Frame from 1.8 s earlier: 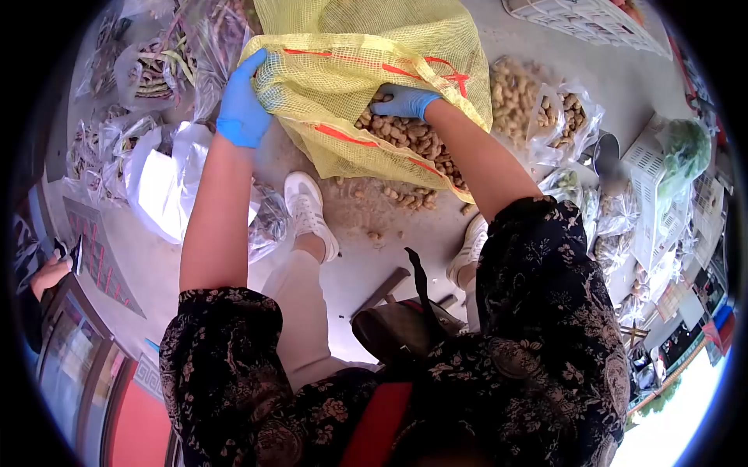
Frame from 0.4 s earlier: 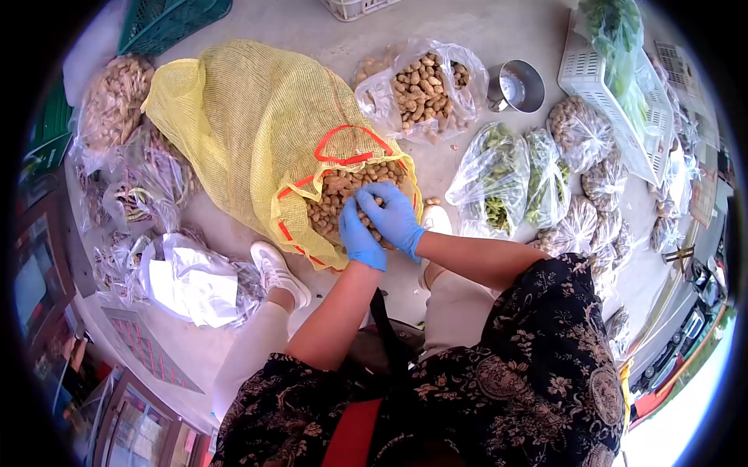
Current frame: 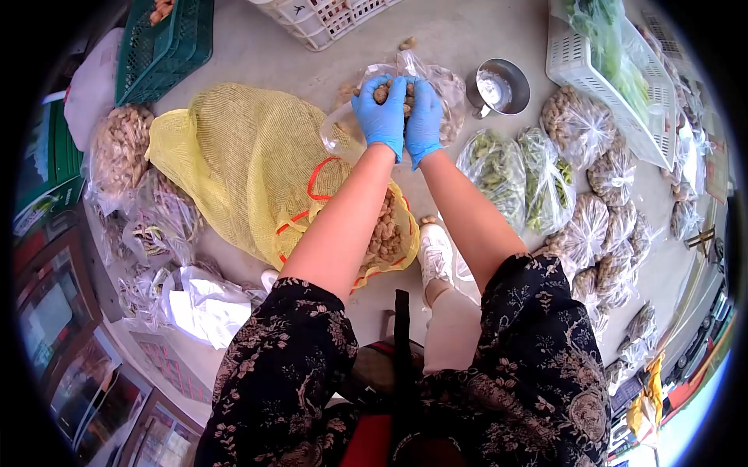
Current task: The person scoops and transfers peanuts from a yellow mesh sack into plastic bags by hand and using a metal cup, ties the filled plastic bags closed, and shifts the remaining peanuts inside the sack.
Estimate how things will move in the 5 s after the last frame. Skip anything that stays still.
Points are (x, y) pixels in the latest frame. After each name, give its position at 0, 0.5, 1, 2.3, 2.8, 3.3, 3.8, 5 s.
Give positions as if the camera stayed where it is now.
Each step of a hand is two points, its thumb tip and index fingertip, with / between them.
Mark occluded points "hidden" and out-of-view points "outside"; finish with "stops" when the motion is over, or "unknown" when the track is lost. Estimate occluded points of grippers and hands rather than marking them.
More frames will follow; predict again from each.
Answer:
clear plastic bag of peanuts: (397, 103) (397, 103) (398, 105) (390, 122) (388, 124) (385, 120) (389, 117) (387, 111)
left hand: (395, 84)/(385, 82) (352, 123)/(329, 103) (305, 94)/(326, 74) (345, 125)/(349, 116) (331, 120)/(331, 124) (328, 121)/(326, 100) (377, 133)/(362, 85) (360, 122)/(362, 118)
right hand: (413, 85)/(399, 82) (422, 89)/(464, 60) (507, 84)/(480, 84) (461, 126)/(448, 123) (458, 105)/(465, 119) (455, 126)/(437, 120) (422, 144)/(408, 153) (418, 108)/(414, 112)

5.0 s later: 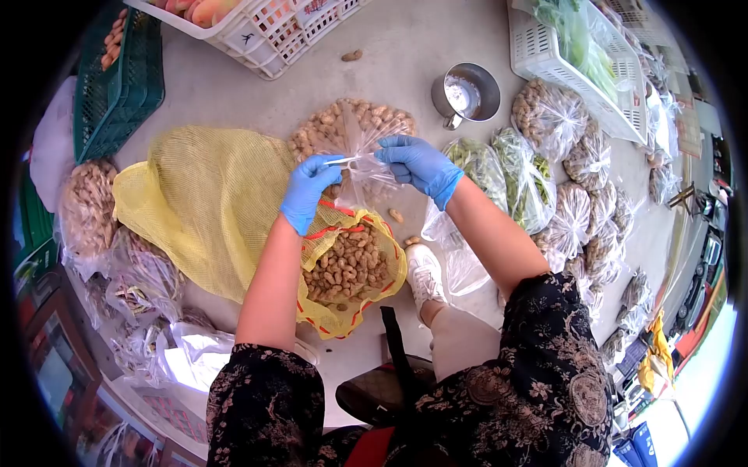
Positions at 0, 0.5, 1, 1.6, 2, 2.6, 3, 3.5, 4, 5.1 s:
yellow mesh sack of peanuts: (240, 216) (240, 216) (240, 216) (240, 216) (240, 216) (240, 216) (226, 273) (228, 275) (264, 429) (310, 466)
clear plastic bag of peanuts: (354, 142) (354, 136) (367, 61) (429, 52) stops
single peanut: (352, 56) (352, 56) (362, 80) (373, 108) (379, 125) hidden hidden hidden hidden hidden
left hand: (329, 168)/(330, 163) (369, 172)/(365, 162) (265, 215)/(258, 200) (310, 236)/(309, 224) (296, 237)/(296, 227) (314, 330)/(275, 319) (164, 272)/(152, 278) (177, 274)/(180, 261) outside (252, 442)/(215, 427)
right hand: (383, 146)/(380, 150) (365, 175)/(357, 165) (419, 14)/(409, 20) (359, 62)/(344, 50) (380, 128)/(381, 124) (340, 295)/(335, 282) (232, 207)/(244, 168) (195, 182)/(218, 167) (254, 381)/(241, 350) outside

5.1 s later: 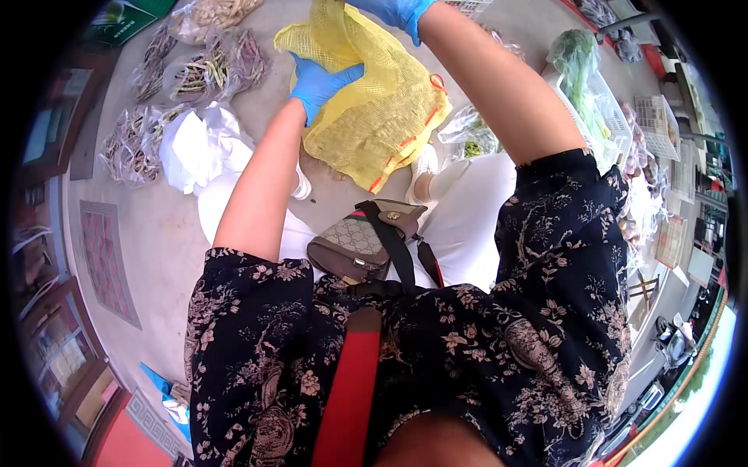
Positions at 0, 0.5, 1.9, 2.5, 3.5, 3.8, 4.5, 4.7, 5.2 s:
yellow mesh sack of peanuts: (374, 105) (370, 81) (362, 50) (337, 41) (324, 60) stops
bundle of empty plastic bags: (201, 149) (201, 149) (201, 149) (205, 149) (347, 172) (362, 218) (302, 252) (250, 250) (278, 286)
left hand: (345, 66)/(323, 46) (326, 16)/(327, 12) (335, 48)/(340, 40) (213, 139)/(198, 140) (294, 185)/(230, 173) (366, 246)/(303, 187) (285, 227)/(275, 203) (250, 243)/(236, 221) (257, 231)/(247, 211)
right hand: (303, 2)/(313, 4) (451, 61)/(460, 66) (380, 35)/(380, 29) (330, 67)/(327, 68) (377, 147)/(370, 123) (289, 235)/(290, 200) (335, 216)/(330, 200) (411, 134)/(409, 126) (327, 234)/(324, 218)

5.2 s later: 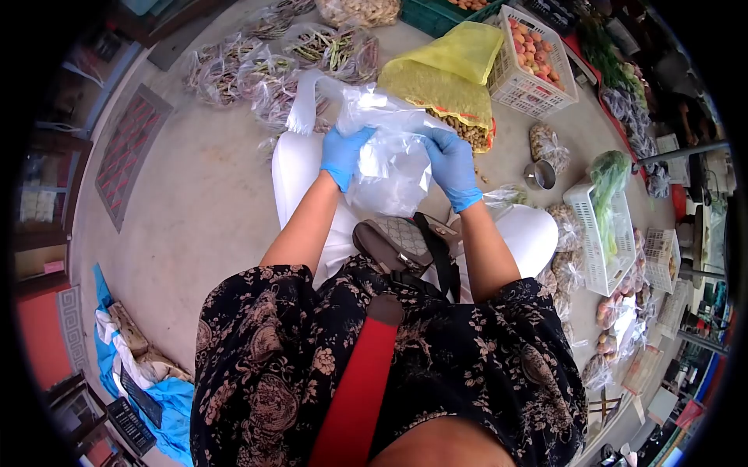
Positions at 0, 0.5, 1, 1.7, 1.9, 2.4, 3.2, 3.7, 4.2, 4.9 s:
bundle of empty plastic bags: (383, 146) (424, 134) (305, 52) (366, 59) stops
single clear plastic bag: hidden (485, 96) (567, 112) (441, 98) (438, 105) (426, 110) (464, 139) (425, 111) (389, 128) (432, 144)
left hand: (370, 128)/(367, 117) (401, 132)/(389, 125) (271, 40)/(261, 40) (430, 99)/(433, 98) (423, 105)/(430, 103) (364, 71)/(352, 64) (458, 143)/(453, 139) (351, 89)/(350, 93) (390, 104)/(392, 105) (395, 141)/(381, 138)
right hand: (421, 139)/(421, 134) (537, 107)/(525, 107) (586, 158)/(579, 150) (444, 159)/(455, 161) (482, 145)/(493, 141) (491, 124)/(489, 129) (464, 129)/(456, 134) (538, 144)/(534, 149) (425, 142)/(438, 117) (484, 117)/(477, 126)

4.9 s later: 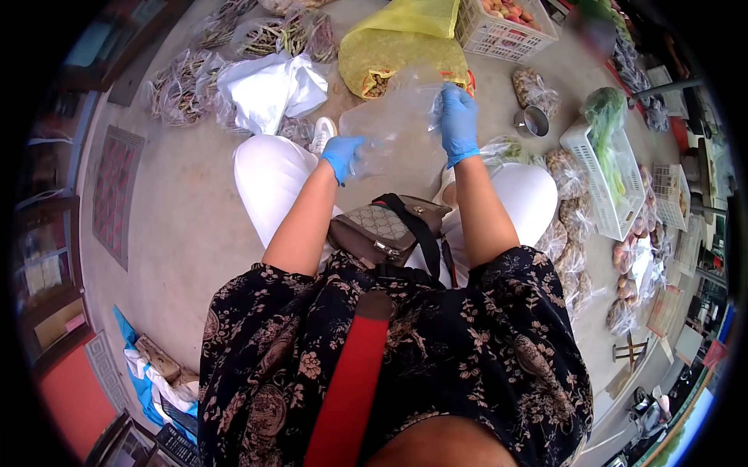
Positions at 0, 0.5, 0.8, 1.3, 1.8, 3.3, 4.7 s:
single clear plastic bag: (397, 126) (238, 65) (215, 71) (265, 89) (290, 79) (370, 63) (449, 102)
bunch of loose peanuts: (372, 127) (372, 127) (356, 121) (382, 118) (424, 123) (457, 117) (472, 111)
left hand: (359, 129)/(345, 129) (161, 75)/(162, 66) (168, 113)/(172, 107) (215, 109)/(215, 102) (241, 83)/(237, 83) (331, 54)/(332, 48) (425, 86)/(428, 91)
right hand: (447, 87)/(440, 99) (414, 54)/(407, 48) (361, 115)/(362, 107) (348, 117)/(347, 99) (366, 127)/(361, 110) (478, 131)/(472, 123) (474, 113)/(471, 107)

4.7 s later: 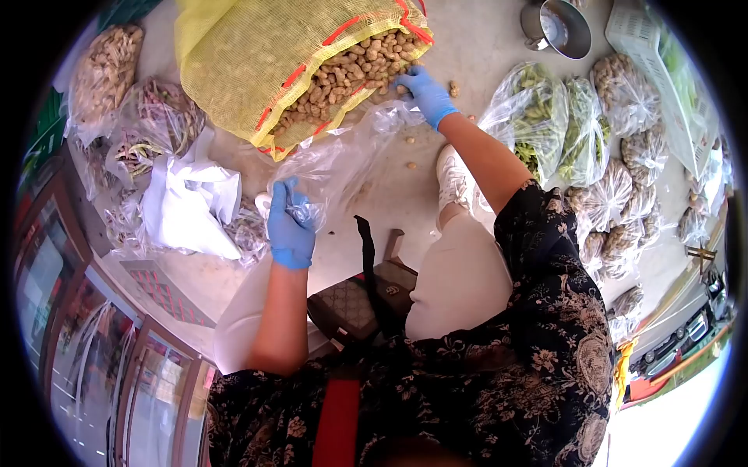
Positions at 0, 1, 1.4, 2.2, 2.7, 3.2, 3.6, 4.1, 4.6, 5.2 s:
single clear plastic bag: (339, 158) (336, 184) (318, 190) (312, 189) (305, 202) (299, 191) (303, 182) (293, 189) (305, 179) (314, 162)
bunch of loose peanuts: (403, 88) (414, 112) (414, 112) (359, 120) (384, 125) (389, 111) (388, 107) (377, 97) (393, 92) (399, 86)
left hand: (277, 185)/(292, 179) (266, 213)/(277, 197) (238, 219)/(248, 205) (261, 211)/(277, 196) (222, 225)/(235, 206) (221, 225)/(235, 210) (233, 218)/(246, 207) (228, 217)/(241, 204) (237, 209)/(251, 195) (252, 205)/(265, 195)
right hand: (408, 90)/(397, 82) (354, 150)/(360, 133) (423, 97)/(428, 78) (351, 141)/(339, 130) (407, 125)/(411, 115) (399, 126)/(399, 110) (401, 144)/(392, 141) (369, 125)/(349, 118) (381, 126)/(354, 117) (400, 111)/(397, 68)

